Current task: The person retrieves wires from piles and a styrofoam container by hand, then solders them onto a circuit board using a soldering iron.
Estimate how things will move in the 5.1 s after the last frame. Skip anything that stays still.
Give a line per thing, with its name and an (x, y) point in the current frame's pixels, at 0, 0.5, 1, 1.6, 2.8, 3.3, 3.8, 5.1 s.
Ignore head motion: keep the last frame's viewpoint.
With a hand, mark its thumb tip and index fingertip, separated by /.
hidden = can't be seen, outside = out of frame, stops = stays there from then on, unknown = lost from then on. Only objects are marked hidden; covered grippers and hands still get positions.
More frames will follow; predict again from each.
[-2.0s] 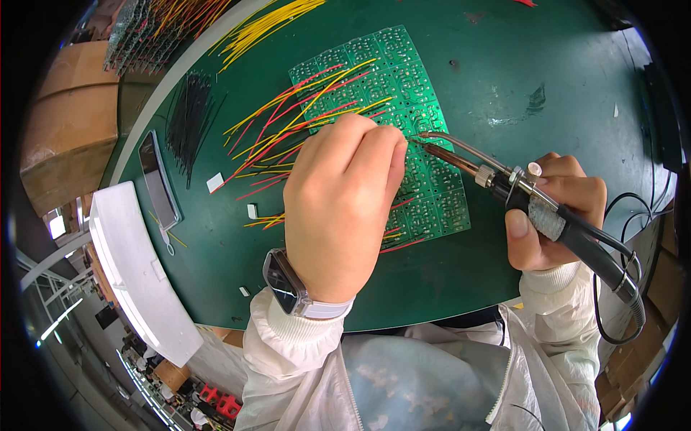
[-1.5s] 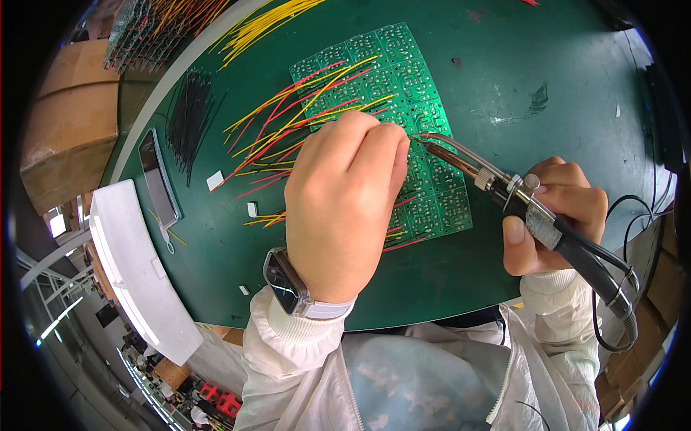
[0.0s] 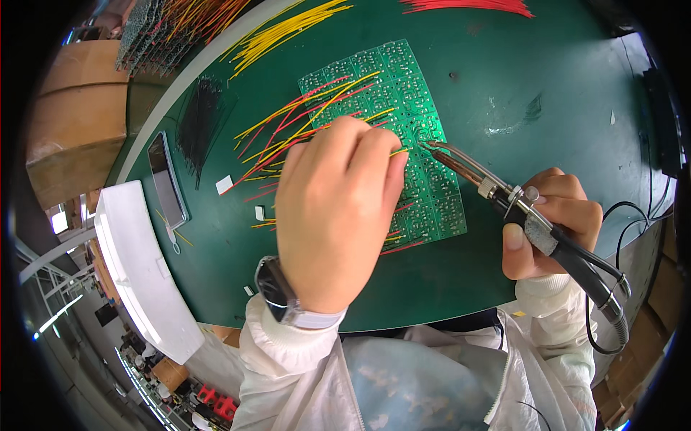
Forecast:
soldering iron with solder feed tube: (519, 211) (517, 207) (514, 207) (519, 209) (521, 242) (516, 242) (513, 243) (516, 254)
yellow wire: (396, 153) (329, 167) stops
yellow wire: hidden hidden (345, 2) outside (419, 189) (419, 189) (419, 189) (410, 192)
left hand: (381, 156)/(385, 145) (326, 15)/(320, 5) (330, 9)/(325, 3) outside (392, 198)/(399, 188) unknown
right hand: (499, 229)/(541, 199) (501, 219)/(536, 198) (497, 219)/(535, 198) (499, 224)/(535, 201) (508, 271)/(552, 238) (502, 271)/(544, 239) (499, 267)/(544, 240) (499, 274)/(542, 250)

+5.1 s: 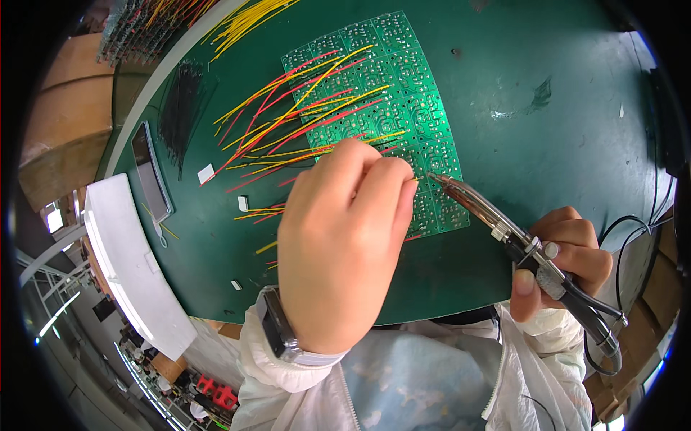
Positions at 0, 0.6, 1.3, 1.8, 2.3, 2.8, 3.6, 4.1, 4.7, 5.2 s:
soldering iron with solder feed tube: (526, 252) (529, 255) (528, 256) (527, 254) (526, 255) (525, 254) (542, 253) (533, 271) (531, 273) (526, 275)
yellow wire: (412, 180) (347, 200) stops
yellow wire: hidden hidden outside outside outside outside (413, 205) (414, 219) (397, 234) (398, 234)
left hand: (385, 188)/(391, 173) outside outside outside outside outside (390, 220)/(399, 203) (403, 227)/(406, 218) (406, 231)/(411, 224) (407, 233)/(412, 226)
right hand: (506, 273)/(554, 250) (506, 261)/(551, 244) (508, 270)/(548, 249) (505, 261)/(548, 246) (509, 263)/(548, 247) (507, 267)/(544, 249) (519, 275)/(565, 251) (516, 292)/(558, 268) (515, 293)/(556, 269) (508, 293)/(550, 270)

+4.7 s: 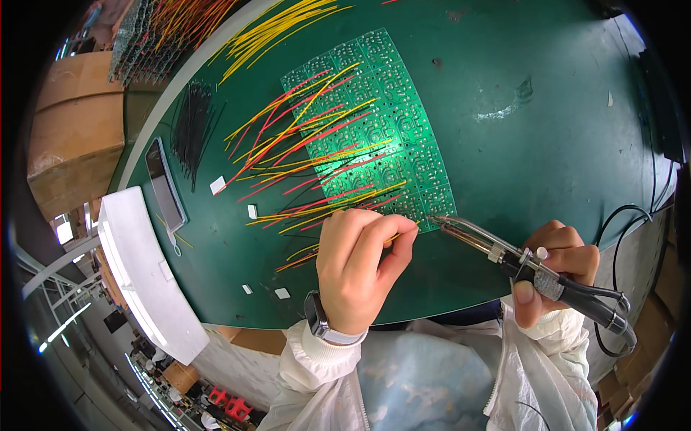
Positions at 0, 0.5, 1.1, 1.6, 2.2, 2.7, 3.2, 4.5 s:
soldering iron with solder feed tube: (520, 265) (516, 268) (510, 282) (510, 284) (513, 281) (525, 284) (517, 288) (548, 95)
yellow wire: (393, 237) (393, 237) (394, 237) (395, 237) (397, 237) (415, 225) (368, 245) (368, 245)
right hand: (507, 287)/(545, 260) (500, 287)/(539, 261) (496, 291)/(529, 274) (496, 293)/(529, 276) (498, 293)/(532, 276) (509, 300)/(545, 281) (504, 293)/(536, 279) (538, 112)/(571, 87)

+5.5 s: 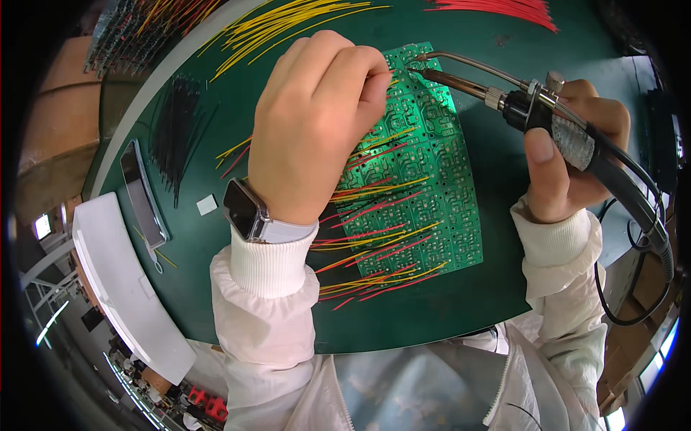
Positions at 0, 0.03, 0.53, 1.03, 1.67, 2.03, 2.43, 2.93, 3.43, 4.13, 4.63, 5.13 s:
soldering iron with solder feed tube: (531, 112) (531, 112) (524, 108) (524, 107) (522, 117) (520, 118) (518, 120) (511, 118) (511, 118) (509, 118) (521, 122) (567, 127)
red wire: (392, 71) (392, 71) (393, 70) (394, 69) (398, 70) (396, 70) (394, 72) (393, 73) (395, 74) (394, 75) (397, 74) (365, 86)
left hand: (365, 75)/(372, 65) (365, 75)/(372, 65) (382, 73)/(384, 63) (389, 78)/(386, 67) (387, 81)/(389, 69) (388, 82)/(390, 70) (366, 78)/(370, 67) (364, 79)/(371, 68) (367, 79)/(375, 67) (371, 80)/(367, 79) (371, 81)/(369, 79) (382, 86)/(382, 70)
right hand: (525, 137)/(564, 112) (524, 137)/(563, 112) (516, 135)/(555, 103) (521, 134)/(560, 103) (516, 144)/(553, 110) (511, 147)/(555, 115) (506, 146)/(553, 118) (500, 144)/(548, 112) (497, 142)/(546, 112) (497, 141)/(543, 115) (504, 152)/(555, 120) (565, 146)/(589, 129)

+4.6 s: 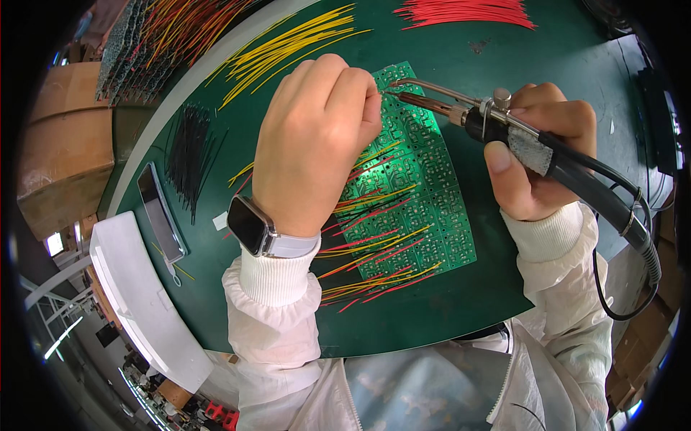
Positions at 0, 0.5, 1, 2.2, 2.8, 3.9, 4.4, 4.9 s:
soldering iron with solder feed tube: (490, 125) (542, 123) (529, 108) (530, 157) (565, 137) (521, 163) (517, 164) (512, 171)
red wire: (384, 93) (348, 105) (312, 119) stops
red wire: hidden hidden hidden (516, 8) (383, 128) hidden (406, 129) (405, 126)
left hand: (359, 103)/(356, 102) (369, 106)/(366, 93) (206, 88)/(187, 122) outside (364, 142)/(362, 132) unknown
right hand: (476, 154)/(524, 117) (539, 140)/(566, 120) (528, 120)/(552, 108) (523, 171)/(553, 157) (571, 137)/(585, 136) (517, 178)/(554, 153) (510, 182)/(551, 153) (504, 192)/(551, 158)

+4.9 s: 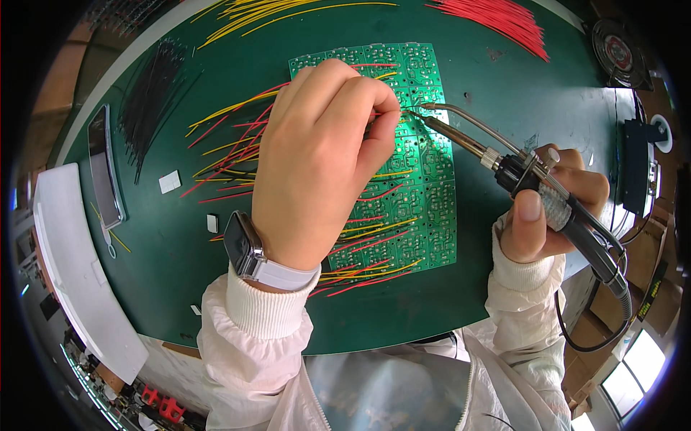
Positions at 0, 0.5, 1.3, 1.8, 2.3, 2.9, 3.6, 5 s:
soldering iron with solder feed tube: (519, 177) (528, 178) (605, 238) (596, 270) (546, 256) (513, 248) (509, 249) (518, 278)
red wire: (403, 111) (403, 110) hidden hidden (321, 127) (321, 127) (321, 127) hidden
red wire: hidden hidden (543, 50) (518, 16) (406, 170) (408, 165) (411, 160) hidden
left hand: (375, 112)/(378, 105) (377, 112)/(376, 105) (531, 40)/(527, 37) (514, 18)/(508, 6) (378, 169)/(383, 160) (379, 167)/(387, 160) (383, 177)/(398, 162) (520, 42)/(523, 37)
right hand: (512, 196)/(557, 173) (523, 200)/(567, 177) (601, 251)/(614, 238) (592, 283)/(604, 265) (524, 272)/(570, 248) (499, 271)/(538, 243) (492, 271)/(535, 242) (494, 288)/(537, 270)

